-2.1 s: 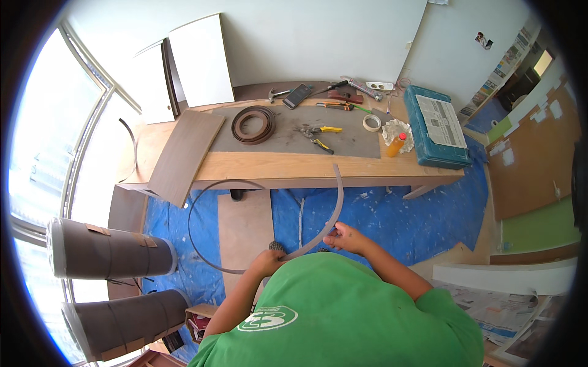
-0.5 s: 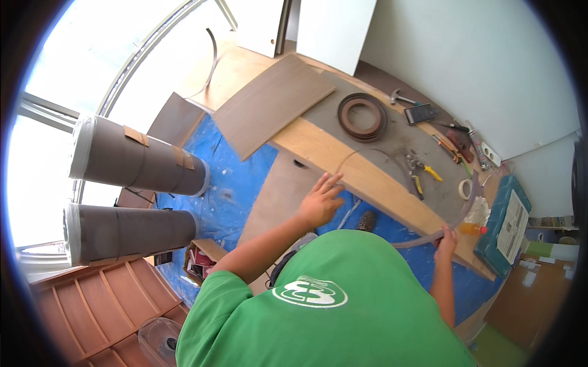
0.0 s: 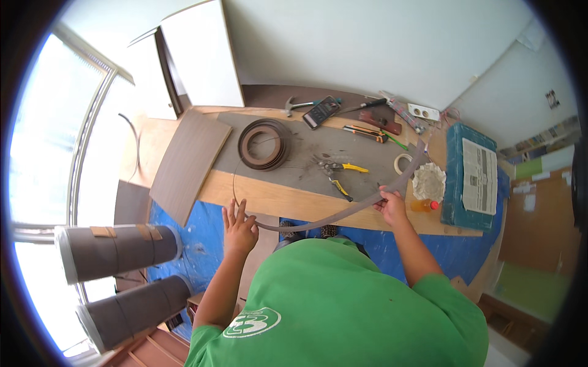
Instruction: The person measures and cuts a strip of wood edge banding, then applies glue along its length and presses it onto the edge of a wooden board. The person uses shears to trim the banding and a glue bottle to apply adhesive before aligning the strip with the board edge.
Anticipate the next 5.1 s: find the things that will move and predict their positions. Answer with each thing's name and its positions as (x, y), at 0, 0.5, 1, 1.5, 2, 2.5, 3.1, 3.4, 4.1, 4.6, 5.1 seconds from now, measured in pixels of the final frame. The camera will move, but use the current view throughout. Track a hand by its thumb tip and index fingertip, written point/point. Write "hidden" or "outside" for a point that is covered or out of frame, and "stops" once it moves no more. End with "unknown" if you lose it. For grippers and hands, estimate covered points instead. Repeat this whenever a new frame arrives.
long brown edge banding strip: (287, 229) (303, 213) (279, 214) (294, 216) (331, 225) (341, 216) (351, 215) (352, 214) (366, 218) (358, 221) (384, 218)
amber glue bottle with red cap: (423, 206) (423, 206) (423, 206) (423, 206) (423, 206) (423, 206) (426, 206) (423, 207) (417, 245) (417, 229) (416, 230)
left hand: (253, 227)/(254, 221) (261, 230)/(257, 225) (253, 224)/(255, 220) (280, 229)/(289, 204) (310, 238)/(325, 219) (325, 225)/(340, 211) (330, 221)/(343, 212) (333, 220)/(347, 211) (345, 226)/(365, 217) (345, 224)/(364, 217) (362, 226)/(379, 220)
right hand: (383, 190)/(381, 187) (387, 180)/(376, 179) (354, 184)/(327, 185) (314, 211)/(290, 212) (339, 245)/(332, 244) (386, 258)/(380, 259) (415, 201)/(427, 206) (421, 209)/(424, 205) (416, 250)/(424, 246) (414, 226)/(420, 229) (415, 226)/(420, 231)

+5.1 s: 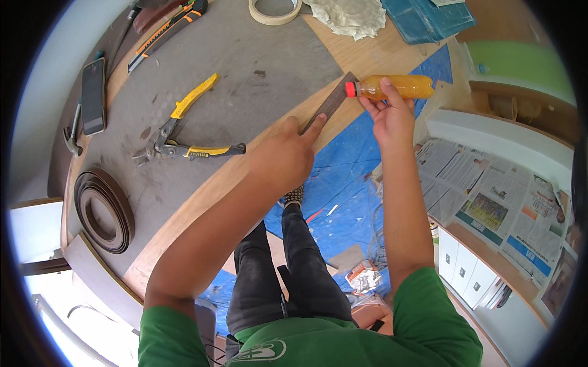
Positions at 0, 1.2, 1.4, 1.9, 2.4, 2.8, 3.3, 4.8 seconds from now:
long brown edge banding strip: (323, 110) (276, 201) (277, 201) (277, 201) (279, 201) stops
amber glue bottle with red cap: (393, 87) (407, 94) (404, 92) (397, 95) (387, 91) (385, 98) (390, 88) (386, 99)
left hand: (303, 156)/(317, 119) (315, 158)/(329, 115) stops
right hand: (384, 80)/(393, 79) (415, 86)/(410, 82) (411, 84)/(407, 82) (385, 90)/(398, 80) (363, 92)/(379, 77) (366, 93)/(380, 79) (368, 90)/(373, 83) (361, 90)/(370, 90)

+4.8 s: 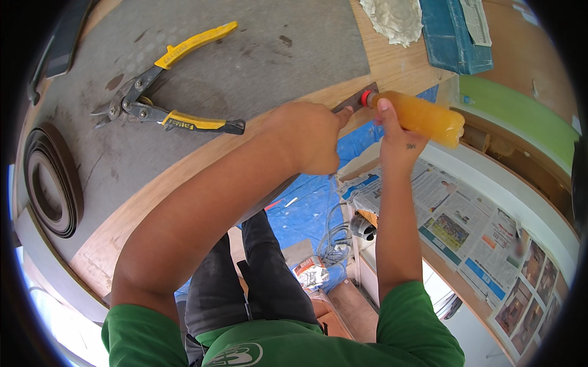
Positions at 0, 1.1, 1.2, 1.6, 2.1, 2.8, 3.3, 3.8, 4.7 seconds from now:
long brown edge banding strip: (268, 198) (269, 201) (269, 201) (269, 199) (268, 198) (290, 159) stops
amber glue bottle with red cap: (416, 116) (424, 99) (425, 97) (422, 99) (425, 100) (413, 102) (397, 120) (417, 114) (403, 120)
left hand: (322, 153)/(343, 108) (321, 158)/(342, 113) (321, 158)/(342, 113) (322, 154)/(342, 110) (322, 154)/(342, 109) (277, 183)/(279, 153) stops
right hand: (384, 96)/(390, 98) (389, 84)/(394, 86) (388, 85)/(394, 87) (389, 85)/(395, 88) (390, 87)/(395, 90) (376, 90)/(383, 89) (359, 97)/(372, 98) (375, 102)/(384, 102) (352, 113)/(371, 103)

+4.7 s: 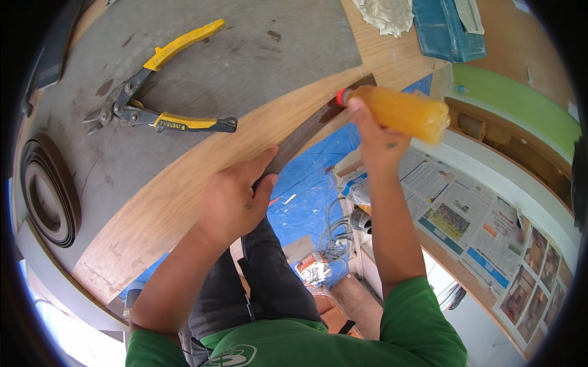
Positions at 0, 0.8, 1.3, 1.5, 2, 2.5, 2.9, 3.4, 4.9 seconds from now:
long brown edge banding strip: (283, 156) (282, 160) (281, 161) (268, 176) (280, 170) (285, 162) stops
amber glue bottle with red cap: (398, 110) (393, 108) (379, 135) (385, 127) (414, 97) (416, 97) (411, 102) (403, 100) (402, 111)
left hand: (272, 178)/(272, 150) (272, 179)/(272, 152) (273, 178)/(273, 150) (266, 190)/(265, 156) (269, 191)/(276, 158) (276, 179)/(281, 147) stops
right hand: (345, 105)/(364, 95) (329, 110)/(353, 97) (334, 123)/(355, 106) (335, 126)/(353, 111) (376, 91)/(385, 84) (379, 89)/(387, 83) (376, 96)/(384, 89) (355, 95)/(370, 86) (352, 114)/(369, 96)

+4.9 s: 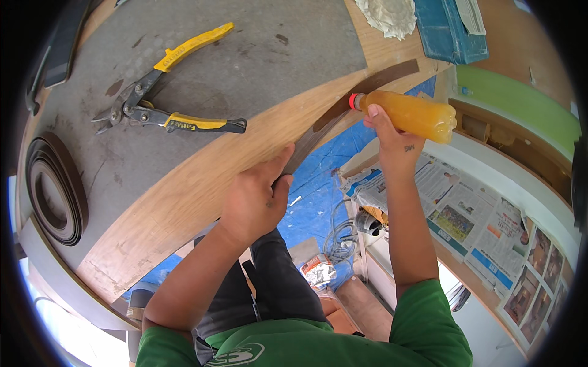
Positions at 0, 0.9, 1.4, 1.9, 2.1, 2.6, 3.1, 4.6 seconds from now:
long brown edge banding strip: (292, 163) (291, 164) (266, 190) (279, 169) (280, 166) (279, 168) (279, 167) (294, 152)
amber glue bottle with red cap: (406, 113) (384, 137) (398, 116) (397, 118) (368, 151) (378, 143) (386, 121) (370, 133)
left hand: (286, 179)/(290, 147) (286, 177)/(288, 148) (253, 213)/(254, 183) (270, 190)/(272, 158) (269, 189)/(271, 158) (270, 189)/(270, 158) (271, 188)/(270, 158) (285, 175)/(284, 146)
right hand: (358, 116)/(374, 98) (341, 133)/(358, 114) (362, 114)/(371, 104) (351, 121)/(366, 105) (335, 139)/(352, 117) (338, 139)/(353, 121) (343, 117)/(362, 98) (336, 120)/(350, 108)

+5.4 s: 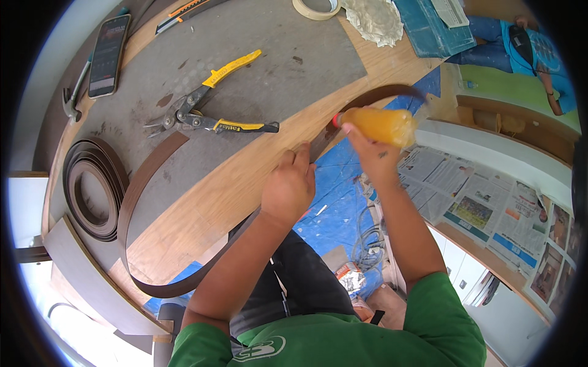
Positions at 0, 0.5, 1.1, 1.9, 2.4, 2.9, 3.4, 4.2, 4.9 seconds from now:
long brown edge banding strip: (314, 151) (295, 172) (285, 179) (313, 147) (285, 171) stops
amber glue bottle with red cap: (377, 125) (383, 120) (374, 130) (383, 110) (378, 128) (372, 140) (373, 141) (410, 92) (407, 101)
left hand: (312, 168)/(305, 146) (295, 185)/(284, 166) (283, 195)/(276, 179) (284, 190)/(279, 174) (281, 188)/(274, 172) (280, 189)/(275, 173) (276, 189)/(275, 172) stops
right hand: (342, 129)/(356, 114) (348, 127)/(358, 112) (344, 129)/(359, 115) (345, 119)/(355, 110) (350, 126)/(360, 116) (349, 133)/(359, 124) (345, 141)/(357, 129) (384, 90)/(388, 91) (383, 96)/(388, 96)

